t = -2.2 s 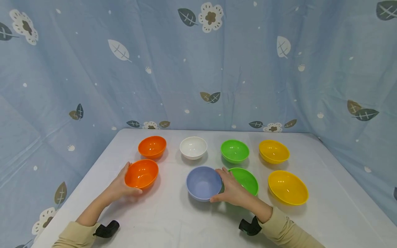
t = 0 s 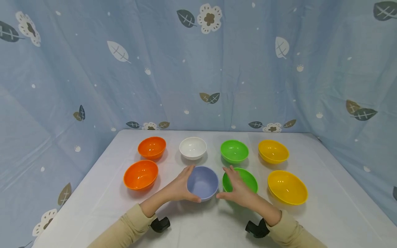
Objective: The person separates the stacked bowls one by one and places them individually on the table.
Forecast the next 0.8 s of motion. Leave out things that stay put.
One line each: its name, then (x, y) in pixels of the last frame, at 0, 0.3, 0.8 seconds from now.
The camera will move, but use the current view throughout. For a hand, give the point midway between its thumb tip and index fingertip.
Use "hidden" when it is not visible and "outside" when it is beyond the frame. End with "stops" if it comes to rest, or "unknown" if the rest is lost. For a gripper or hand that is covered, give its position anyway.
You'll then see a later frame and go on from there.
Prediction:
lavender-blue bowl: (202, 183) (199, 183) (194, 183)
left hand: (196, 183) (192, 182) (186, 182)
right hand: (219, 183) (230, 179) (255, 173)

